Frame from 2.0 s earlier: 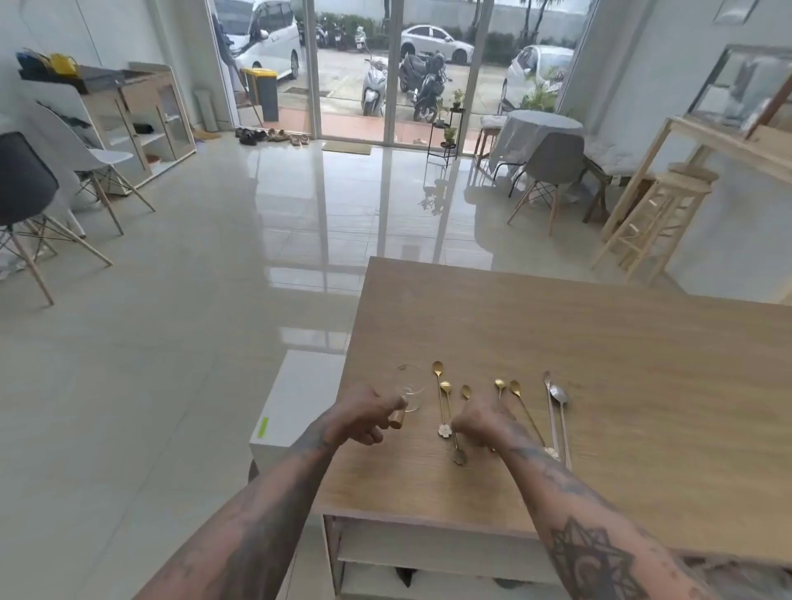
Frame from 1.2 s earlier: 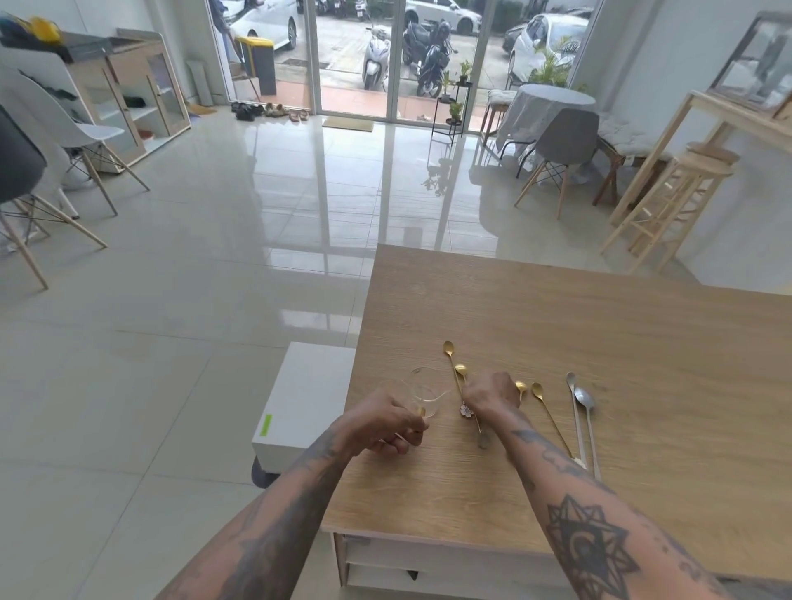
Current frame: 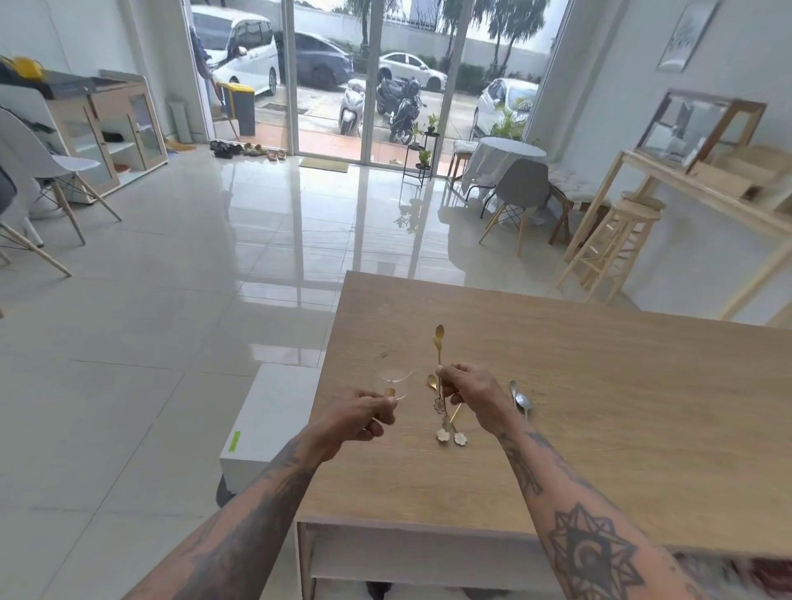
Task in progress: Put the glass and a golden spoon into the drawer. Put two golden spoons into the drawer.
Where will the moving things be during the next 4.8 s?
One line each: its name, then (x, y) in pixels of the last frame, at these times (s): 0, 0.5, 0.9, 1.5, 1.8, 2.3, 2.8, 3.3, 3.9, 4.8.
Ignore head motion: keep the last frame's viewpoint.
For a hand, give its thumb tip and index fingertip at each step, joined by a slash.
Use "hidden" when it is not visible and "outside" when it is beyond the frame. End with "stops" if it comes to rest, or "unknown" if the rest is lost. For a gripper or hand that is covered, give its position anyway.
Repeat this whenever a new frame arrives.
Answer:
small clear glass with wooden handle: (395, 376) (444, 452) outside outside (354, 547) (347, 510) (347, 509) (363, 525) stops
pair of golden flower-handled spoons: (441, 375) (525, 495) outside outside (402, 581) (381, 528) (393, 532) stops
pair of golden spoons with white flower ends: (450, 419) (450, 419) (450, 419) (450, 419) (450, 419) (450, 419) (450, 419) (450, 419) (450, 419) (441, 399)
golden spoon with white flower end: (499, 423) (499, 423) (499, 423) (499, 423) (499, 423) (499, 423) (499, 423) (499, 423) (499, 423) (505, 378)
left hand: (394, 400)/(395, 411) (447, 492)/(443, 502) outside outside (358, 568)/(361, 573) (345, 524)/(349, 536) (348, 519)/(349, 540) outside (443, 412)/(441, 426) (447, 397)/(442, 406)
right hand: (438, 370)/(435, 378) (492, 453)/(498, 468) outside outside (397, 546)/(400, 556) (384, 507)/(383, 512) (388, 508)/(386, 522) (525, 571)/(524, 591) (528, 425)/(527, 436) (500, 370)/(504, 382)

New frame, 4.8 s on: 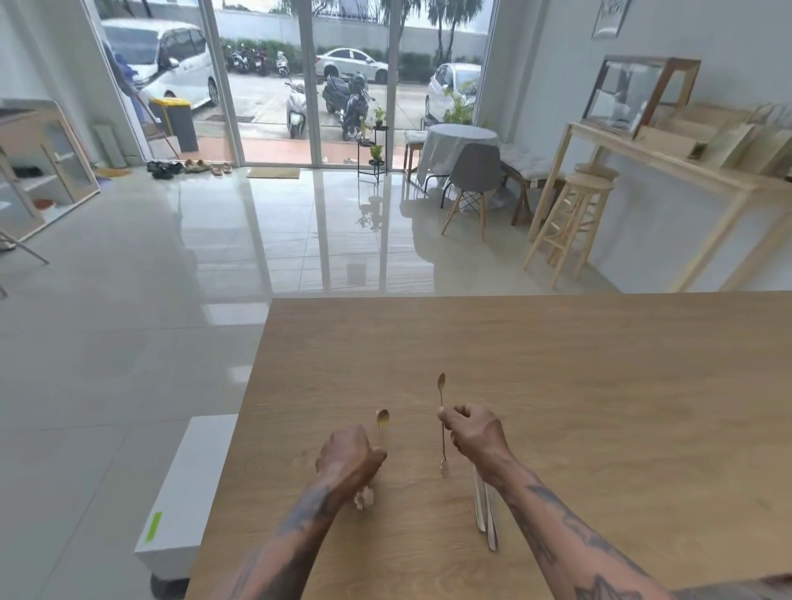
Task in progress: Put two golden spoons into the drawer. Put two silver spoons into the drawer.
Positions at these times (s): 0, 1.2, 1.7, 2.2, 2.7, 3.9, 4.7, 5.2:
pair of golden spoons with white flower ends: (374, 455) outside outside outside (344, 580) outside stops
golden spoon with white flower end: (442, 422) outside outside outside (383, 582) outside stops
long silver spoon with round bowl: (488, 506) (488, 506) (488, 506) (488, 506) (488, 506) (488, 506) (488, 506) (485, 483)
left hand: (381, 450)/(374, 465) outside outside outside (337, 580)/(329, 578) (400, 570)/(399, 582) (418, 473)/(424, 481) (454, 447)/(454, 451)
right hand: (440, 408)/(444, 424) outside outside outside (385, 570)/(386, 573) (655, 550)/(655, 568) (495, 472)/(495, 481) (480, 448)/(491, 466)

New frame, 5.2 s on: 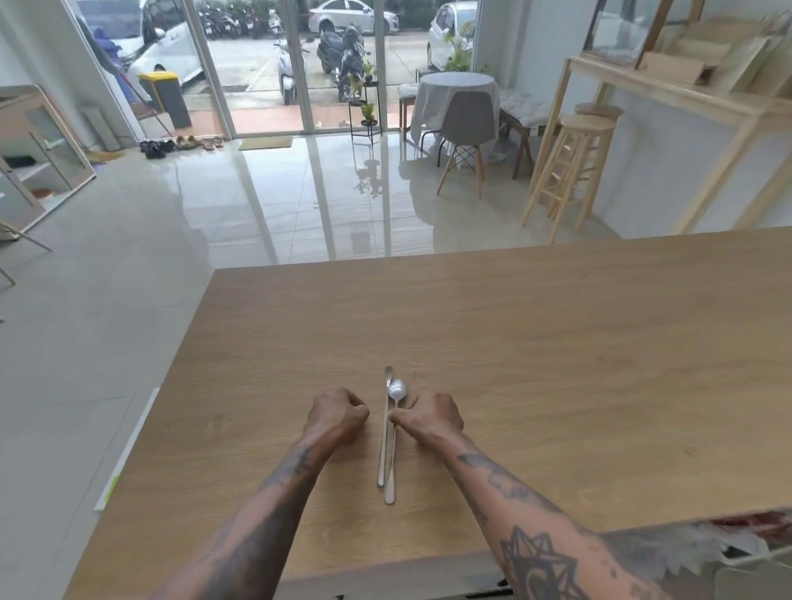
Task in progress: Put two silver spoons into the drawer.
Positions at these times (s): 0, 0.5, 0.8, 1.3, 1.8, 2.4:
long silver spoon with narrow tip: (385, 427) (386, 427) (382, 434) (305, 370) (172, 408) outside
long silver spoon with round bowl: (394, 440) (423, 437) (439, 435) (371, 390) (286, 392) outside
left hand: (364, 407)/(368, 411) (400, 409)/(387, 420) (400, 413)/(384, 424) (304, 356)/(313, 367) (184, 378)/(194, 392) outside
right hand: (389, 407)/(403, 423) (419, 413)/(415, 419) (439, 413)/(438, 412) (368, 363)/(368, 370) (275, 356)/(282, 361) outside

